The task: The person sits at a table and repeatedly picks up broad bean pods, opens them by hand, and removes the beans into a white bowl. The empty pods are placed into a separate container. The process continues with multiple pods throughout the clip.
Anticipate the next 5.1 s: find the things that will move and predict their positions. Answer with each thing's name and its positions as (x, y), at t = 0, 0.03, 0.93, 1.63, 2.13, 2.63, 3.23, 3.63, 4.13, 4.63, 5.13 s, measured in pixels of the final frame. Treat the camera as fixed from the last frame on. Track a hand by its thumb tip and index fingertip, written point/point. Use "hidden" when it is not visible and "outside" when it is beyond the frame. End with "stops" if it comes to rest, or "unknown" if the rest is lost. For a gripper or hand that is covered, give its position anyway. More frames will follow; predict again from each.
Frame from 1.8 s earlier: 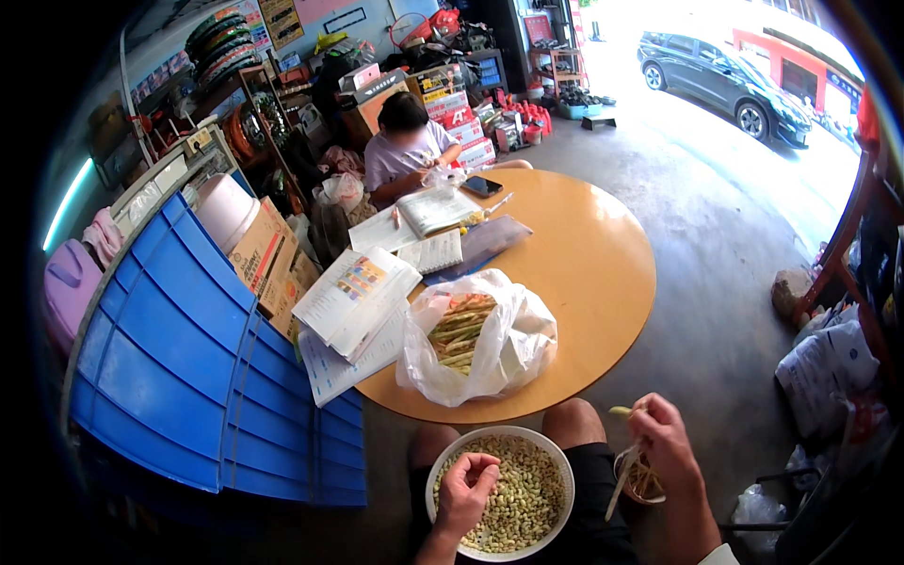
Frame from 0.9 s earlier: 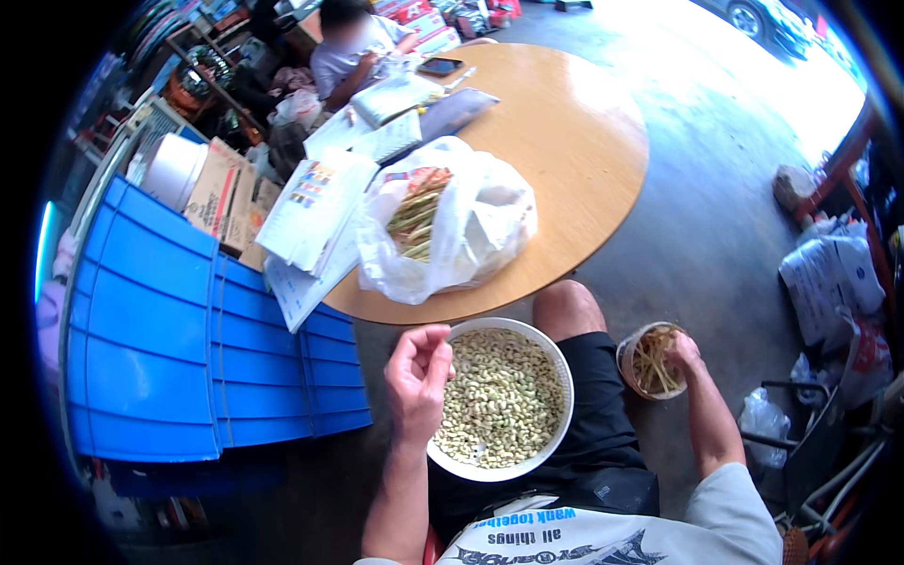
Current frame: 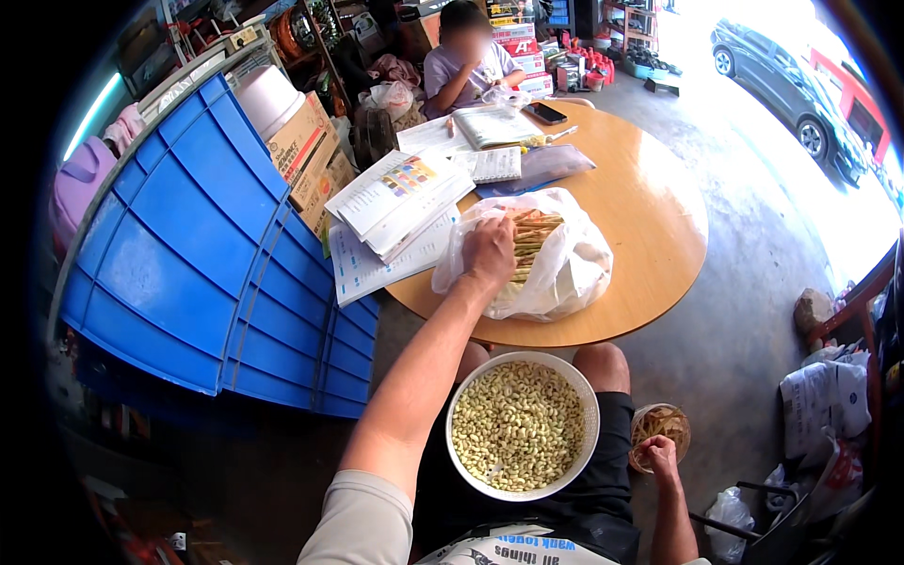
yellow-green bean pod: hidden hidden (527, 336) (535, 378) (539, 376) (533, 373) (537, 378) (532, 381) (522, 403) (529, 383) (523, 399)
left hand: (507, 239)/(509, 232) (506, 241)/(509, 233) (486, 371)/(488, 367) (529, 392)/(526, 384) (533, 389)/(530, 388) (528, 384)/(525, 382) (530, 389)/(528, 387) (528, 383)/(529, 382) (518, 380)/(527, 392) (524, 390)/(527, 398) (515, 391)/(520, 392)
right hand: (652, 450)/(644, 447) (652, 450)/(644, 446) (557, 360)/(547, 353) (536, 386)/(535, 386) (539, 386)/(540, 386) (535, 388)/(536, 386) (540, 389)/(542, 389) (537, 390)/(543, 393) (540, 397)/(541, 401) (529, 393)/(535, 392) (529, 398)/(529, 407)

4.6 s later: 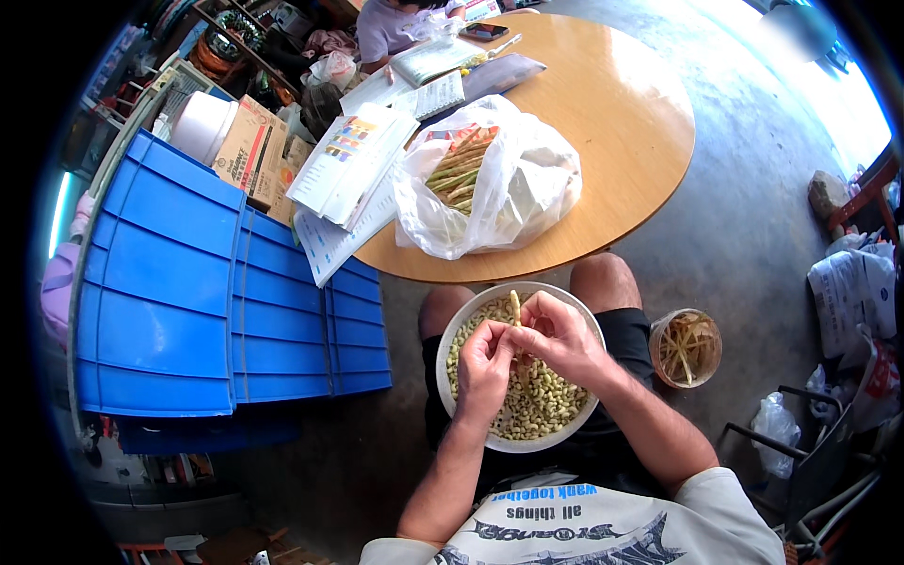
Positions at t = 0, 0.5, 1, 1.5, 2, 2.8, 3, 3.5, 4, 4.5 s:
yellow-green bean pod: (516, 319) (515, 338) (511, 347) (512, 343) (520, 332) (530, 324) (521, 317) (510, 316) (507, 314) (501, 318)
left hand: (512, 328)/(519, 336) (504, 331)/(511, 330) (494, 323)/(505, 330) (492, 325)/(503, 329) (505, 328)/(516, 322) (520, 349)/(522, 337) (522, 355)/(521, 345) (511, 350)/(507, 344) (511, 341)/(509, 337) (503, 343)/(510, 336)
right hand: (517, 331)/(525, 328) (519, 336)/(524, 346) (516, 339)/(521, 352) (522, 329)/(518, 332) (524, 316)/(529, 325) (534, 308)/(537, 307) (534, 307)/(534, 303) (520, 350)/(527, 349) (518, 345)/(525, 346) (521, 339)/(525, 348)

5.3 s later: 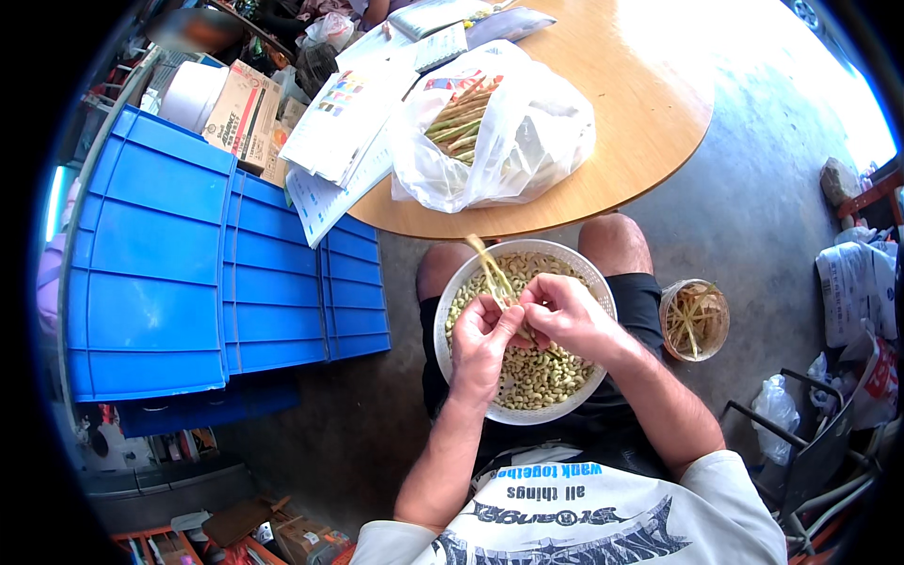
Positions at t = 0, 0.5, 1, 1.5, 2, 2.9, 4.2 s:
yellow-green bean pod: (497, 280) (504, 287) (509, 277) (500, 287) (514, 272) (701, 321) hidden
left hand: (516, 308)/(513, 305) (514, 312)/(514, 293) (531, 315)/(526, 311) (521, 319)/(524, 305) (515, 325)/(522, 297) (433, 257)/(439, 244) (391, 147)/(387, 146)
right hand: (522, 308)/(527, 315) (531, 294)/(534, 301) (530, 300)/(532, 306) (535, 294)/(537, 297) (538, 293)/(542, 289) (709, 328)/(707, 332) (704, 256)/(699, 255)

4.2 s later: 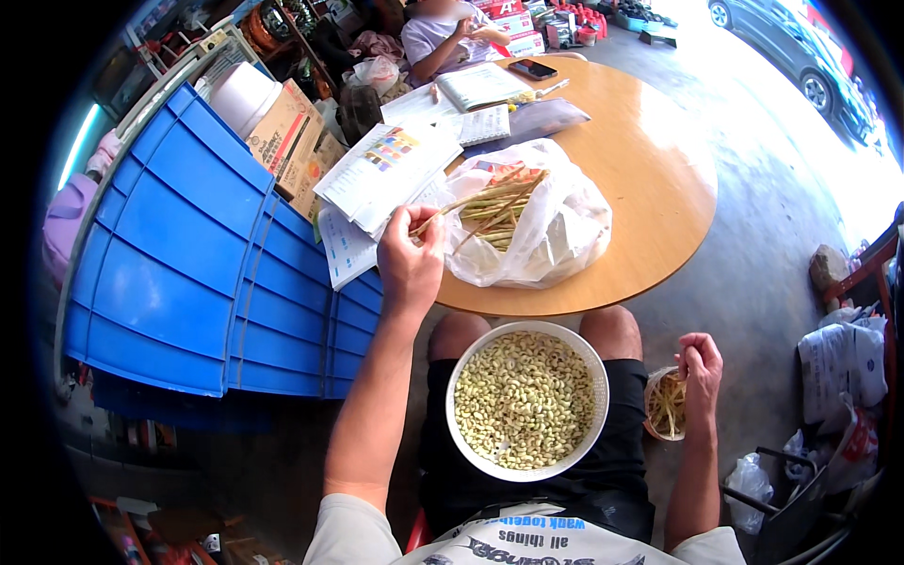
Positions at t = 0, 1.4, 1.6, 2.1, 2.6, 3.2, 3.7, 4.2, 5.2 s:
long pale yellow bean pod: (463, 205) (523, 368) (524, 374) (525, 394) (524, 405) (534, 411) (523, 419) (527, 402) (528, 398)
left hand: (437, 219)/(432, 217) (525, 383)/(523, 367) (527, 386)/(522, 371) (531, 390)/(525, 381) (525, 379)/(524, 377) (516, 376)/(521, 376) (507, 374)/(515, 380) (509, 375)/(510, 370) (516, 376)/(515, 373)
right hand: (688, 345)/(684, 344) (533, 380)/(530, 379) (534, 378)/(535, 373) (535, 382)/(539, 383) (532, 384)/(536, 386) (541, 379)/(538, 378) (546, 370)/(543, 377) (548, 363)/(546, 366) (528, 383)/(530, 385)

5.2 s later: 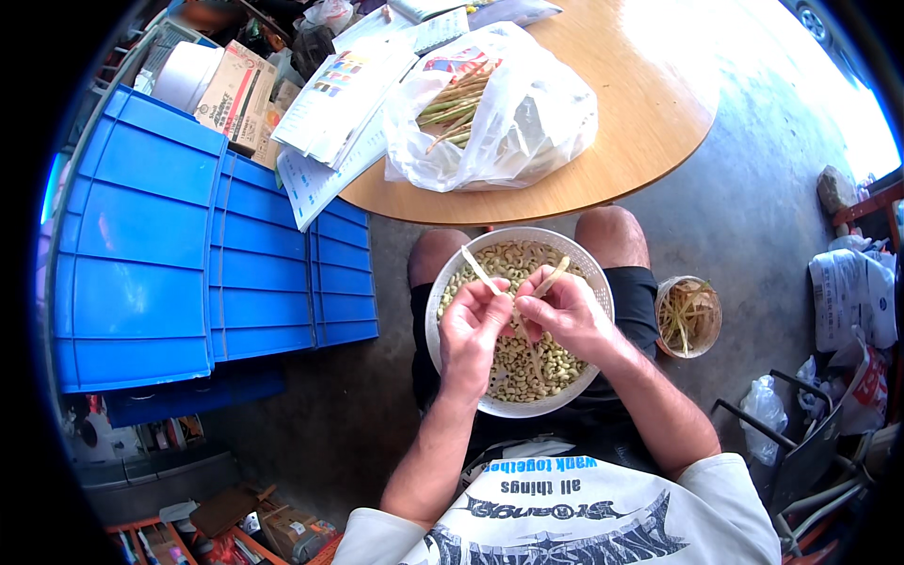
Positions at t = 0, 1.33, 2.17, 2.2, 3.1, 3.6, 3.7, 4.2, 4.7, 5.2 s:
long pale yellow bean pod: (521, 319) (486, 300) (481, 308) (482, 309) (507, 273) (502, 274) (501, 274) (502, 278) (497, 274) (484, 271)
left hand: (503, 295)/(503, 291) (479, 295)/(480, 292) (503, 302)/(496, 297) (504, 303)/(496, 297) (528, 317)/(525, 313) (515, 314)/(506, 306) (514, 315)/(504, 306) (515, 315)/(508, 310) (511, 308)/(514, 305) (502, 307)/(509, 301)
right hand: (519, 302)/(522, 303) (511, 322)/(521, 313) (519, 314)/(530, 306) (520, 312)/(531, 304) (528, 292)/(528, 289) (524, 315)/(528, 315) (524, 317)/(527, 318) (525, 319)/(533, 319) (524, 315)/(530, 315) (533, 302)/(537, 309)

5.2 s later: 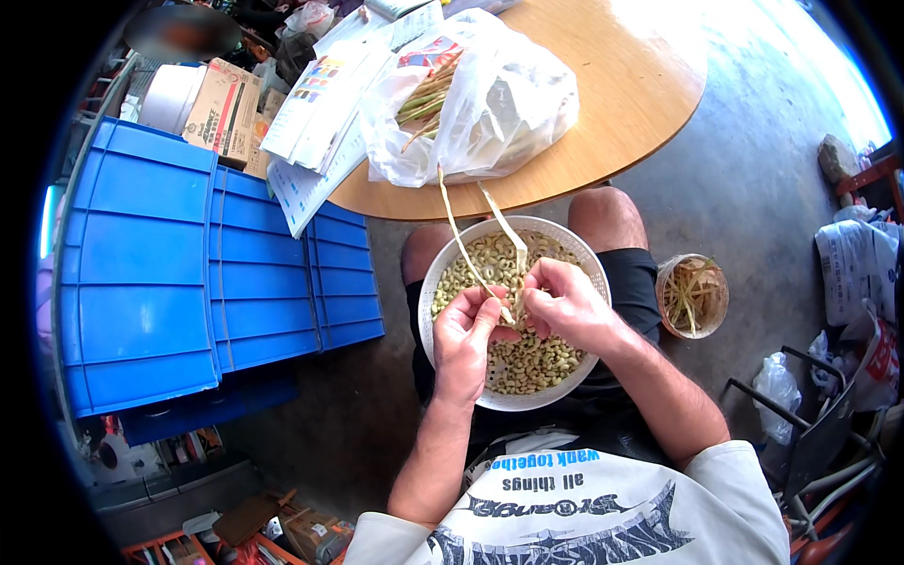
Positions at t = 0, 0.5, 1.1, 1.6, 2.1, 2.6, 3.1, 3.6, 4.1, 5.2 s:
long pale yellow bean pod: (473, 264) (472, 259) (489, 257) (492, 258) (493, 257) (515, 253) (566, 237) (725, 250) (717, 297) (689, 312)
left hand: (494, 299)/(501, 293) (492, 302)/(497, 295) (488, 303)/(488, 303) (503, 298)/(501, 301) (499, 304)/(502, 304) (520, 296)/(519, 290) (559, 295)/(557, 282) (559, 339)/(567, 334) (559, 342)/(569, 332) (560, 334)/(555, 323)
right hand: (525, 292)/(531, 299) (532, 281)/(535, 285) (524, 296)/(515, 295) (515, 310)/(526, 307) (519, 302)/(521, 302) (579, 268)/(581, 273) (571, 301)/(576, 298) (709, 276)/(709, 282) (703, 317)/(703, 325) (691, 292)/(687, 282)

